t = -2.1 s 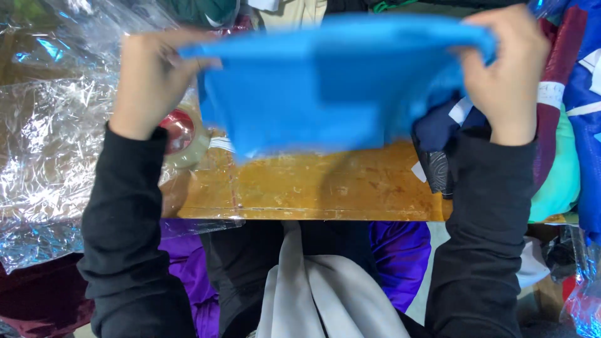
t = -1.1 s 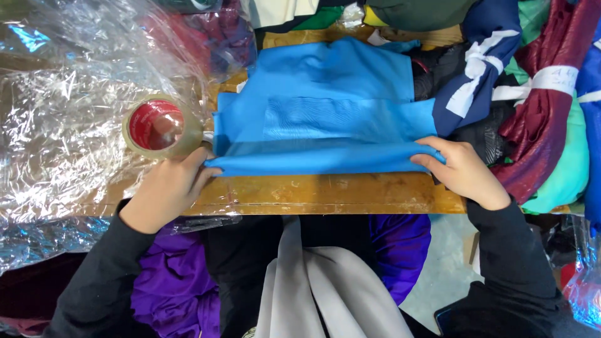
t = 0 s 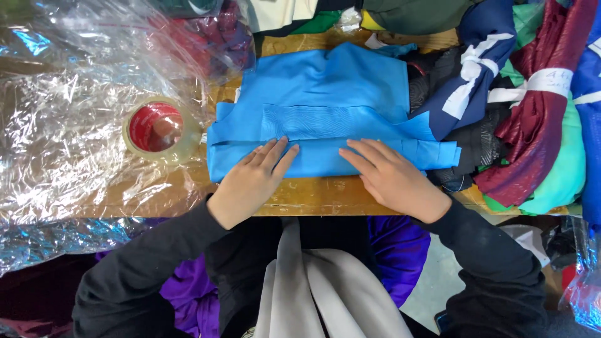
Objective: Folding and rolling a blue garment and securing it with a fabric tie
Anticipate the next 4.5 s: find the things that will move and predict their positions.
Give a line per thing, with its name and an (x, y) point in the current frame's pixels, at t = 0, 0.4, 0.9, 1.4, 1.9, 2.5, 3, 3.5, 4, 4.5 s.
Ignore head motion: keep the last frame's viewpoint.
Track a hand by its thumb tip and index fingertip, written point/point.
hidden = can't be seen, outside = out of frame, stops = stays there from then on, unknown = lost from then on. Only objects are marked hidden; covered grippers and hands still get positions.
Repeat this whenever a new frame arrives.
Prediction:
left hand: (282, 171)/(295, 144) (257, 186)/(269, 169) (239, 161)/(241, 151) (274, 187)/(281, 152) (247, 181)/(267, 159) (272, 175)/(280, 147) (257, 165)/(264, 145) (263, 150)/(263, 131) (266, 159)/(267, 142) (265, 132)/(260, 119)
right hand: (363, 171)/(341, 149) (384, 179)/(365, 160) (393, 145)/(392, 130) (354, 182)/(345, 149) (387, 173)/(367, 149) (360, 176)/(354, 153) (379, 156)/(362, 134) (372, 148)/(369, 138) (373, 160)/(366, 138) (376, 137)/(374, 123)

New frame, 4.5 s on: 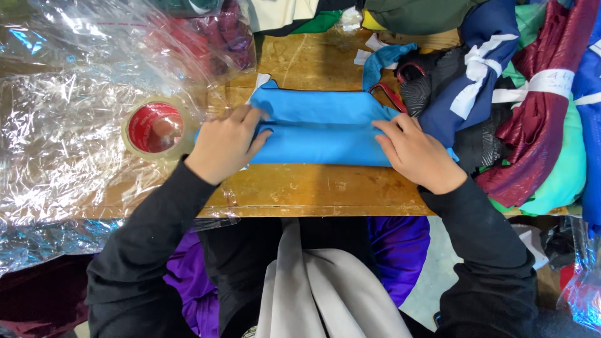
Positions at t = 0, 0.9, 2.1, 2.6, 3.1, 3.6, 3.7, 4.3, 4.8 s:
blue garment: (321, 133) (323, 132) (330, 139) (326, 139) (318, 139) (318, 139) (318, 139) (317, 142) (309, 147)
left hand: (266, 133)/(261, 120) (279, 103)/(278, 94) (253, 138)/(264, 145) (278, 123)/(283, 104) (299, 127)/(296, 106) (332, 99)/(318, 102) (323, 90)/(309, 97) (320, 112)/(318, 106) (315, 119)/(311, 115)
right hand: (377, 138)/(375, 125) (360, 100)/(366, 94) (410, 158)/(401, 156) (389, 147)/(382, 143) (360, 108)/(381, 124) (320, 61)/(318, 61) (308, 77)/(304, 60) (342, 84)/(344, 82) (319, 91)/(323, 96)

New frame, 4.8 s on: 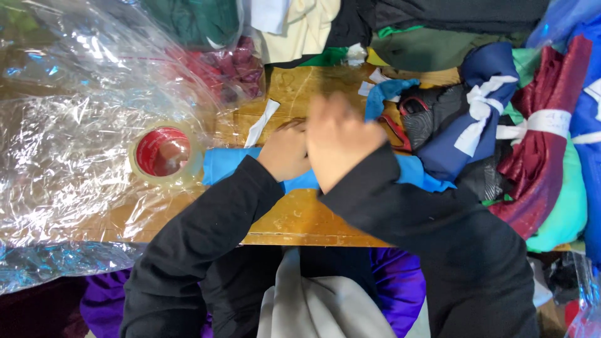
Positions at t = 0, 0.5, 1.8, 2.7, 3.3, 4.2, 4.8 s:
blue garment: (315, 174) (324, 167) stops
blue fabric tie strip: (378, 96) (378, 96) (378, 96) (378, 96) (382, 90) (370, 109) (362, 142)
long white fabric strip: (261, 123) (261, 123) (261, 123) (261, 123) (270, 112) (277, 110) (277, 110)
left hand: (321, 147)/(318, 142) (325, 142)/(322, 139) (321, 173)/(315, 147) (273, 187)/(300, 146) (267, 124)/(255, 117) (330, 134)/(329, 132) (352, 178)/(347, 181)
right hand: (328, 123)/(331, 128) (321, 169)/(348, 199) (358, 161)/(362, 148) (407, 195)/(388, 157) (371, 121)/(374, 120) (426, 75)/(421, 74) (403, 90)/(389, 84)

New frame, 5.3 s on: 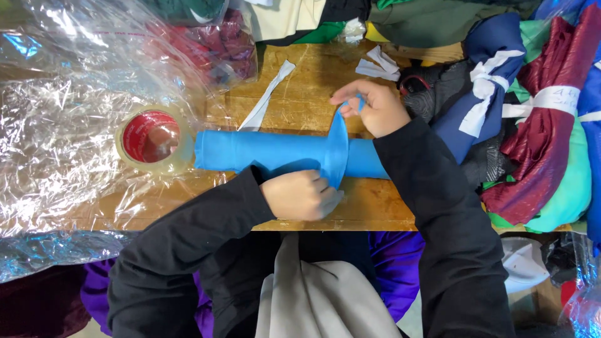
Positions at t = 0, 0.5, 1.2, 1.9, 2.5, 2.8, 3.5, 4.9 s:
blue fabric tie strip: (336, 150) (337, 146) (338, 160) (339, 159) (332, 159) (332, 159) (332, 159) (323, 161)
left hand: (335, 204)/(324, 202) (337, 175)/(335, 157) (334, 179)/(346, 142) (334, 176)/(342, 134) (279, 105)/(279, 83) (275, 169)/(269, 138) (205, 61)/(241, 47) (334, 173)/(329, 136)
right hand: (348, 98)/(336, 94) (354, 119)/(344, 111) (361, 115)/(353, 122) (427, 137)/(405, 119) (427, 140)/(413, 119) (399, 170)/(391, 145) (365, 113)/(359, 107) (373, 183)/(366, 139)

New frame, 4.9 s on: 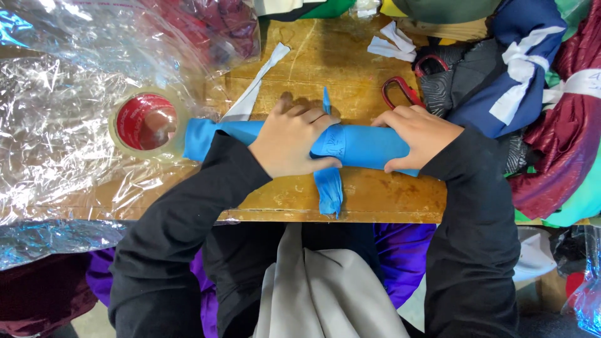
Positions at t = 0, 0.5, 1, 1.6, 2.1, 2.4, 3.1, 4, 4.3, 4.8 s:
blue fabric tie strip: (330, 150) (330, 150) (329, 152) (323, 152) (322, 152) (321, 152) (319, 153) (318, 151) (318, 151) (324, 151)
left hand: (341, 163)/(336, 122) (352, 171)/(347, 111) (326, 168)/(331, 120) (330, 165)/(334, 124) (325, 167)/(326, 122) (319, 165)/(322, 123) (320, 138)/(314, 135) (164, 35)/(203, 16) (193, 43)/(216, 19) (328, 163)/(333, 120)
right hand: (381, 172)/(375, 125) (380, 171)/(374, 125) (380, 171)/(374, 126) (380, 170)/(375, 126) (381, 169)/(375, 126) (381, 168)/(375, 127) (382, 168)/(377, 127) (476, 88)/(464, 71) (467, 74)/(462, 64) (361, 141)/(355, 118)

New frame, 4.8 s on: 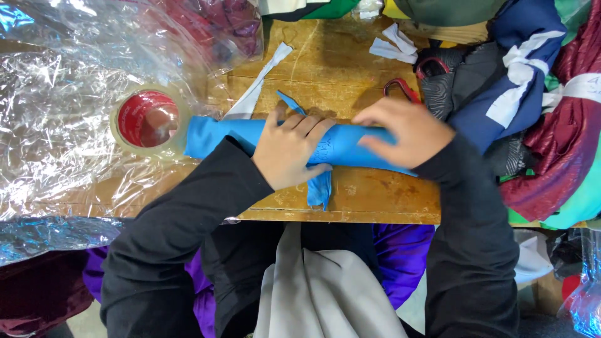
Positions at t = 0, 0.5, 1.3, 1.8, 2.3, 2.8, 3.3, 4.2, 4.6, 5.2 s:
blue garment: (321, 145) (321, 141) (332, 119) (331, 110) (330, 110) (323, 119) (319, 140) (312, 141) stops
blue fabric tie strip: (322, 152) (319, 150) (312, 133) (310, 129) (309, 124) (326, 130) (337, 140) (321, 120) (317, 123) (318, 115)
left hand: (326, 164)/(331, 122) (323, 157)/(327, 121) (324, 146)/(324, 117) (322, 140)/(322, 106) (327, 138)/(323, 101) (337, 145)/(323, 83) (314, 138)/(316, 119) (317, 118)/(317, 115) (326, 142)/(322, 130) (316, 120)/(313, 115)
right hand: (360, 142)/(354, 120) (347, 156)/(341, 124) (342, 151)/(348, 140) (324, 134)/(320, 127) (316, 151)/(331, 158) (330, 142)/(346, 158) (347, 133)/(349, 152) (335, 124)/(331, 132) (322, 118)/(318, 124) (317, 112)/(319, 126)

